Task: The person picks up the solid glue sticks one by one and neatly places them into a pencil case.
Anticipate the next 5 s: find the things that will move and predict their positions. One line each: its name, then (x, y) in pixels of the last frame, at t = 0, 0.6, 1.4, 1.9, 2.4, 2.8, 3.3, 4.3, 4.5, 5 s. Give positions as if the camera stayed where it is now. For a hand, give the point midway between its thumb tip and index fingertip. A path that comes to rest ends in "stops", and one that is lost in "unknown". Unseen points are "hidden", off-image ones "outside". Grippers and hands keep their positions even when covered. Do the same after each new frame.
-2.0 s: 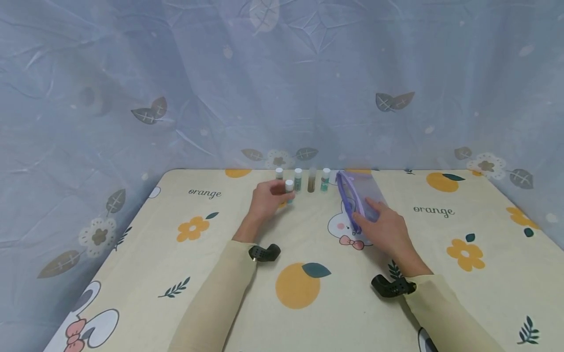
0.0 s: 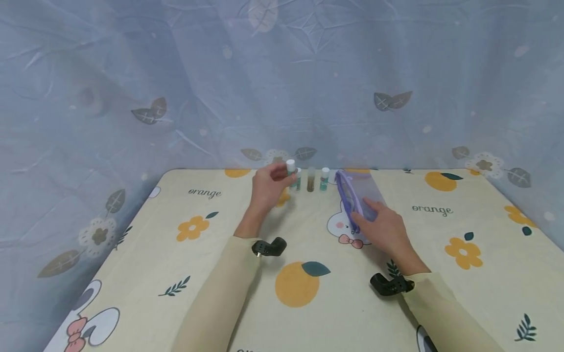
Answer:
green glue stick with white cap: (292, 173) (295, 166) (295, 165) (300, 165) (308, 164) (315, 165) (324, 164) (342, 168) (345, 171) (346, 181)
left hand: (294, 171) (297, 165) (298, 162) (302, 163) (310, 162) (316, 161) (325, 161) (342, 161) (343, 164) (344, 173)

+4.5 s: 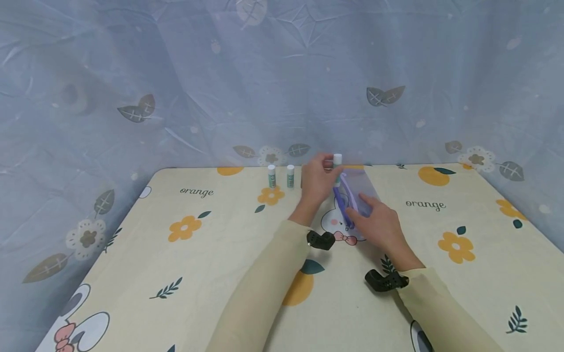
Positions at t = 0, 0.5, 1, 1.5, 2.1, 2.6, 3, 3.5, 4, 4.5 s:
green glue stick with white cap: (337, 168) (339, 179) (339, 187) (339, 189) (342, 187) (360, 184) stops
left hand: (336, 161) (338, 170) (337, 180) (336, 182) (339, 180) (341, 175) (342, 166) stops

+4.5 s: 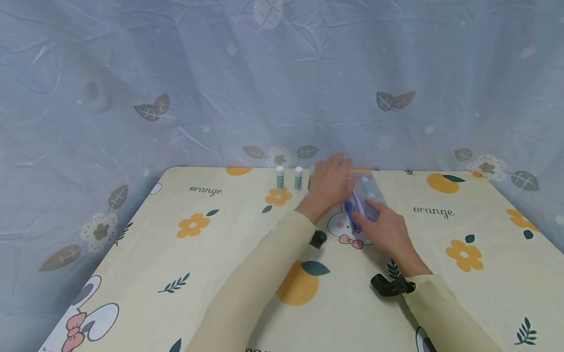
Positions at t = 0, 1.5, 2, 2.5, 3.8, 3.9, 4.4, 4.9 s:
left hand: (350, 168) (324, 161) (327, 164) (331, 166) (295, 157) (292, 156) (284, 159) (283, 166)

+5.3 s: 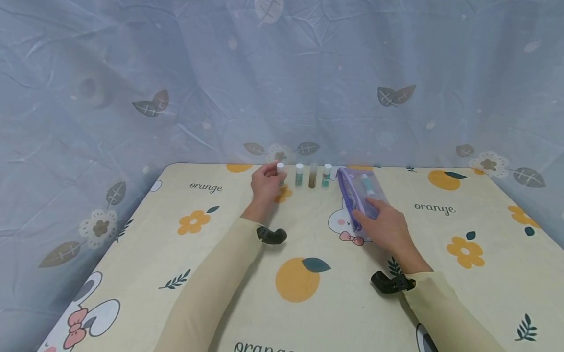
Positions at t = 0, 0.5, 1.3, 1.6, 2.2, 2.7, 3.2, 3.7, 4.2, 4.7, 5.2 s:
green glue stick with white cap: (281, 174) (281, 173) (285, 162) (286, 158) (291, 148) (295, 140) (302, 141) (321, 147) (333, 152) (337, 152) (341, 159)
left hand: (281, 168) (280, 167) (286, 157) (286, 153) (291, 143) (295, 136) (302, 137) (320, 142) (333, 147) (336, 147) (341, 153)

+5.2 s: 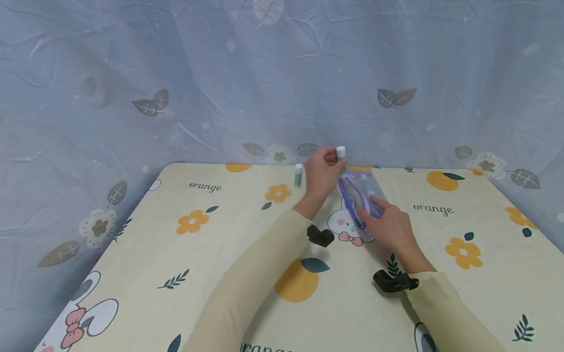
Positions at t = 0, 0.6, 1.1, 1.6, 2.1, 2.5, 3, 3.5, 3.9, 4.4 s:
green glue stick with white cap: (341, 160) (345, 173) (348, 182) (350, 185) (352, 186) (357, 184) hidden hidden hidden hidden
left hand: (341, 154) (344, 167) (347, 172) (349, 175) (350, 181) (352, 179) (354, 174) (356, 169) (357, 167) (364, 165)

